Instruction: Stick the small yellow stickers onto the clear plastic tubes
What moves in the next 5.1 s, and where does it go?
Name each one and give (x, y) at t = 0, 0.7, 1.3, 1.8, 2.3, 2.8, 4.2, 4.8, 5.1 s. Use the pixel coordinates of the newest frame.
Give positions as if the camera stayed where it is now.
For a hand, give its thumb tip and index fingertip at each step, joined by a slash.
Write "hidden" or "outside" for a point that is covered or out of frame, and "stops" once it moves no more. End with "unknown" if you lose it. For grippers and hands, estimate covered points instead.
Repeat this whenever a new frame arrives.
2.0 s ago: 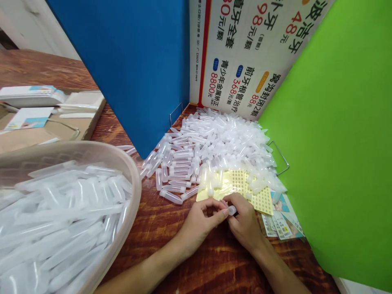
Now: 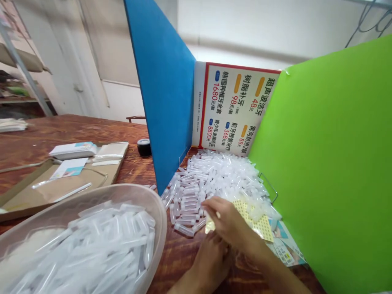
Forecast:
clear plastic tube: hidden (254, 219) (248, 232) (248, 233) (248, 239) (249, 242) (244, 231) stops
yellow sticker sheet: (230, 212) (231, 217) (229, 218) (229, 220) (225, 220) (224, 221) (230, 214) stops
right hand: (207, 209)/(199, 211) (250, 216)/(249, 209) (235, 233)/(237, 240) (235, 233)/(237, 232) (235, 239)/(241, 248) (237, 241)/(242, 249) (245, 233)/(242, 230) (242, 237)/(240, 232) (242, 236)/(241, 231)

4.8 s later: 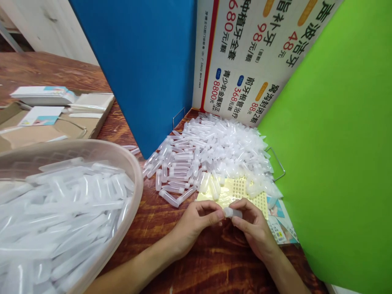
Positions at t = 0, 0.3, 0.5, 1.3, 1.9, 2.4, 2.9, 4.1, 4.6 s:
clear plastic tube: (233, 213) (234, 213) (237, 209) (249, 222) (250, 231) (239, 226) stops
left hand: (226, 213)/(223, 218) (226, 214)/(221, 216) (228, 216)/(219, 215) (231, 219)/(231, 213) (231, 220)/(233, 214) (219, 215)/(221, 218) (218, 216)/(218, 222) (216, 216)/(217, 221) (229, 228)/(228, 231)
right hand: (233, 218)/(232, 210) (234, 217)/(233, 209) (238, 217)/(235, 211) (233, 215)/(230, 208) (235, 215)/(233, 217) (226, 218)/(223, 220) (225, 219)/(221, 220) (225, 219)/(219, 214) (227, 220)/(219, 214)

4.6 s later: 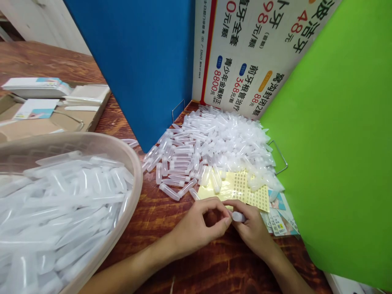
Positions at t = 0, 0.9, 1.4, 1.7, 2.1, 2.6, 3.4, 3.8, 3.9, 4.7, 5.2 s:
clear plastic tube: (238, 216) (234, 214) (234, 215) (234, 215) (233, 215) (233, 211) (233, 232) (232, 223) (233, 210) hidden hidden
left hand: (230, 220)/(229, 223) (234, 215)/(226, 218) (233, 215)/(224, 217) (233, 216)/(224, 217) (229, 216)/(224, 218) (231, 209)/(224, 215) (240, 243)/(223, 244) (234, 229)/(223, 236) (229, 213)/(225, 227) unknown
right hand: (228, 213)/(220, 207) (233, 214)/(220, 198) (232, 213)/(220, 199) (233, 214)/(220, 200) (233, 214)/(220, 201) (232, 211)/(222, 200) (224, 222)/(215, 212) (228, 221)/(214, 216) (223, 201)/(217, 200) (163, 199)/(156, 196) (247, 179)/(247, 185)

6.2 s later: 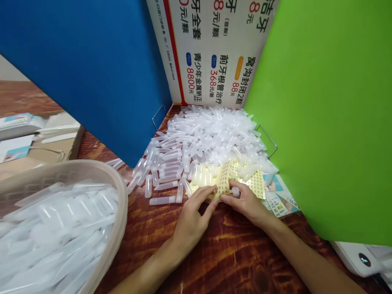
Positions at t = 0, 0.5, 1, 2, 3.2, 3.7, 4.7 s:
clear plastic tube: (235, 192) (236, 198) (239, 193) (239, 197) (225, 203) stops
yellow sticker sheet: (211, 180) (212, 186) (212, 184) (213, 188) (220, 184) stops
left hand: (216, 201)/(219, 189) (219, 203)/(219, 196) (216, 201)/(218, 194) (214, 200)/(215, 201) (221, 206)/(219, 210) stops
right hand: (219, 196)/(218, 192) (219, 203)/(215, 196) (218, 198)/(218, 192) (218, 198)/(230, 202) (220, 202)/(214, 201) (220, 202)/(211, 200) (221, 205)/(210, 203)

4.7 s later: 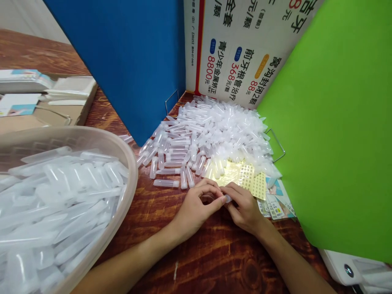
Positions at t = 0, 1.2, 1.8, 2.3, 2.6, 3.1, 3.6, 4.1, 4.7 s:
clear plastic tube: hidden hidden hidden hidden hidden (248, 183) (244, 190) (240, 197) (241, 202)
yellow sticker sheet: (228, 175) (228, 175) (228, 175) (222, 183) (226, 184) (218, 184) (217, 177) (214, 181) (216, 183)
left hand: (229, 198)/(225, 201) (226, 198)/(225, 202) (237, 185)/(239, 177) (226, 213)/(231, 196) (224, 200)/(221, 199) (220, 199)/(224, 179) (220, 195)/(225, 179) (222, 196)/(227, 190) (222, 196)/(223, 197)

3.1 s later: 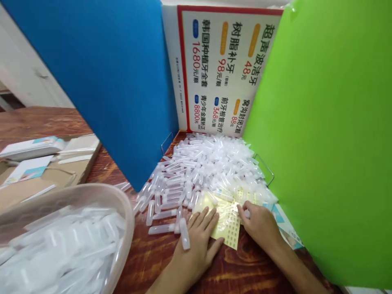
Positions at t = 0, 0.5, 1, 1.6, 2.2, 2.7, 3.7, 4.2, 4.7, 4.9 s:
clear plastic tube: (247, 214) (242, 223) (239, 232) (240, 238) (241, 240) (251, 211) (240, 240) (240, 237) (240, 240) (240, 242)
yellow sticker sheet: (218, 220) (216, 212) (213, 216) (215, 219) (218, 218) (215, 212) stops
left hand: (221, 238)/(221, 213) (219, 233)/(222, 213) (220, 234)/(224, 226) (219, 234)/(221, 235) (219, 234)/(220, 236) (224, 233)/(220, 236) (223, 233)/(220, 235) (225, 235)/(219, 234) (225, 240)/(217, 237) (224, 243)/(213, 242)
right hand: (241, 206)/(242, 214) (223, 221)/(228, 228) (221, 230)/(224, 242) (222, 232)/(224, 246) (224, 234)/(227, 247) (239, 213)/(240, 206) (225, 236)/(223, 240) (226, 232)/(226, 238) (226, 237)/(229, 245) (225, 239)/(229, 248)

